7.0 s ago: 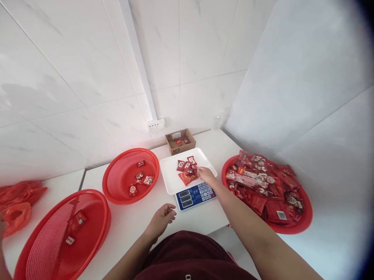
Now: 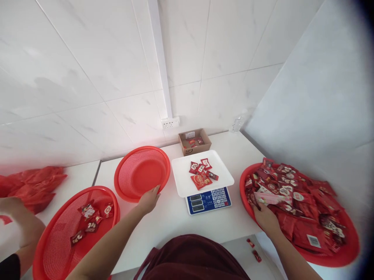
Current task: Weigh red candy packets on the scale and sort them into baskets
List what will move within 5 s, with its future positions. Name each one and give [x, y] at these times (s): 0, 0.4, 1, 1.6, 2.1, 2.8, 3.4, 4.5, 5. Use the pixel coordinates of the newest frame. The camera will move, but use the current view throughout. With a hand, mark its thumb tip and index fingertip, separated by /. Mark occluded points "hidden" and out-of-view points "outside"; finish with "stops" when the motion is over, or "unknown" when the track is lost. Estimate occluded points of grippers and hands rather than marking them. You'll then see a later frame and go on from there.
large red-orange candy packet: [201, 180] [204, 180] [156, 174] [146, 186] stops
red and black candy packet: [213, 176] [213, 176] [213, 176] [207, 177] [155, 177] [153, 175] stops
small red and white candy packet: [201, 169] [201, 169] [201, 169] [201, 169] [201, 169] [165, 178] [163, 172] stops
dark red candy packet with white emblem: [194, 167] [194, 167] [194, 167] [194, 167] [194, 167] [192, 167] [182, 182] [143, 165] [143, 165]
red candy packet with white label: [206, 163] [206, 163] [206, 163] [206, 163] [206, 163] [206, 163] [206, 163] [175, 179] [158, 177]
left hand: [160, 194]/[160, 186] [204, 184]/[199, 175] [158, 178]/[156, 174] [196, 191]/[193, 183] [160, 173]/[157, 171] [165, 173]/[167, 175] [182, 179]/[183, 179] [175, 176]/[178, 177] [166, 188]/[169, 186]

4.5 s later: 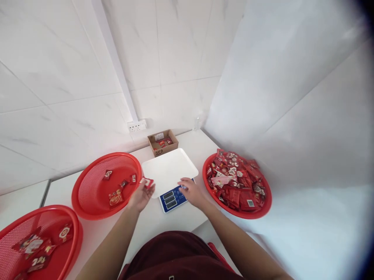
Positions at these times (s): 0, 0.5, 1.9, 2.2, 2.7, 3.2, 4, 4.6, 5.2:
red candy packet with white label: [147, 183] [128, 184] stops
dark red candy packet with white lettering: hidden hidden hidden hidden hidden hidden [179, 171] [172, 169] [172, 169]
small orange candy packet: hidden hidden hidden hidden hidden [220, 177] [181, 175] [180, 168] [180, 167]
small maroon and white candy packet: hidden hidden hidden hidden hidden hidden [151, 200] [147, 203] [160, 184]
left hand: [145, 180]/[148, 180] [137, 194]/[140, 190] [156, 196]/[158, 194] [153, 197]/[155, 195] [152, 198]/[153, 196] [150, 197]/[152, 196] [151, 195]/[149, 195] [148, 200]/[147, 200] [162, 183]/[158, 179]
right hand: [180, 188]/[176, 184] [232, 194]/[241, 188] [213, 189]/[215, 181] [218, 186]/[214, 184] [209, 180]/[209, 170] [215, 177]/[214, 174] [177, 165]/[178, 167] [178, 171]/[178, 166] [199, 187]/[196, 183]

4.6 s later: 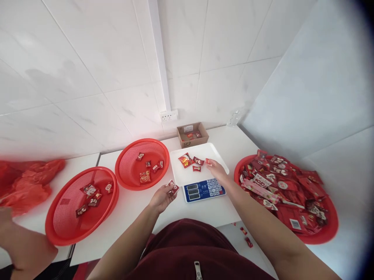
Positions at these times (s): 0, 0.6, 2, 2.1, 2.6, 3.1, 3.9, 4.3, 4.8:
small maroon and white candy packet: [173, 187] [187, 173] [192, 171] stops
long pink snack packet: [259, 191] [259, 191] [259, 191] [259, 191] [259, 191] [259, 191] [261, 183] [260, 176] [206, 201]
white and red snack packet: [261, 181] [261, 181] [261, 181] [261, 181] [261, 181] [261, 181] [249, 181] [242, 181] [191, 209]
left hand: [174, 185]/[173, 185] [189, 172]/[185, 169] [173, 195]/[172, 193] [176, 196]/[175, 194] [182, 200]/[180, 197] [183, 199]/[181, 197] [186, 200]/[185, 197] [196, 197]/[194, 193] [194, 195]/[194, 194]
right hand: [206, 165]/[206, 160] [229, 185]/[226, 181] [231, 187]/[226, 184] [233, 187]/[227, 184] [234, 187]/[228, 184] [257, 191]/[253, 180] [263, 188]/[260, 186] [250, 182]/[249, 183] [201, 199]/[197, 199]

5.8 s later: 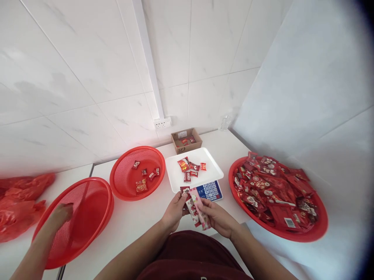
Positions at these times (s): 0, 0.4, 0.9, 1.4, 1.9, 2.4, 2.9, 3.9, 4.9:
red plastic mesh basket: [73, 221] [73, 221] [73, 221] [72, 221] [73, 214] [119, 172] [141, 171] [136, 170] [136, 170]
red plastic mesh basket: [138, 173] [138, 173] [138, 173] [139, 175] [139, 197] [109, 241] [73, 243] stops
small maroon and white candy packet: [187, 177] [187, 177] [187, 177] [187, 177] [187, 177] [187, 177] [187, 177] [160, 171] [144, 160]
long pink snack packet: [200, 208] [199, 206] [205, 200] [211, 200] [207, 203] [199, 198] [212, 189] [233, 183] hidden
white and red snack packet: [193, 211] [193, 210] [198, 203] [203, 201] [201, 206] [195, 206] [207, 193] [229, 183] hidden
small dark red candy packet: [185, 192] [186, 201] [192, 201] [198, 200] [196, 205] hidden hidden hidden hidden
left hand: [187, 192]/[191, 193] [193, 200]/[191, 202] [163, 184]/[161, 180] [124, 190]/[103, 191] [112, 195]/[106, 190] [106, 205]/[120, 193] [128, 185]/[136, 176] [162, 173]/[163, 168] [187, 173]/[191, 166]
right hand: [197, 203]/[193, 200] [198, 205]/[194, 201] [203, 198]/[200, 195] [208, 197]/[205, 195] [205, 201]/[202, 199] [199, 200]/[198, 199] [212, 189]/[210, 187] [233, 184]/[234, 182] unknown

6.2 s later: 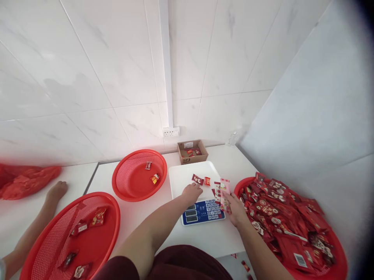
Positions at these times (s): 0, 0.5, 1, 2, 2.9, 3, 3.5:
dark red candy packet with white lettering: [198, 180] [198, 180] [196, 179] [145, 187] stops
small red candy packet: [182, 186] [141, 178] stops
small orange candy packet: [207, 181] [207, 181] [192, 177] [163, 169] [149, 173] stops
long pink snack packet: [225, 195] [201, 196] [175, 203] [158, 216] [198, 180] [200, 176] [200, 176]
white and red snack packet: [217, 192] [194, 196] [171, 206] [158, 219] [175, 206] [175, 206] [192, 182]
left hand: [196, 196]/[203, 193] [173, 181]/[172, 176] [178, 197]/[180, 198] [163, 208]/[166, 210] [178, 200]/[179, 199] [179, 201]/[180, 201] [178, 205]/[177, 201]
right hand: [221, 192]/[222, 190] [198, 193]/[196, 191] [195, 183]/[195, 176] [160, 162]/[161, 161] [198, 191]/[199, 186] [191, 198]/[192, 190] [196, 192]/[196, 187]

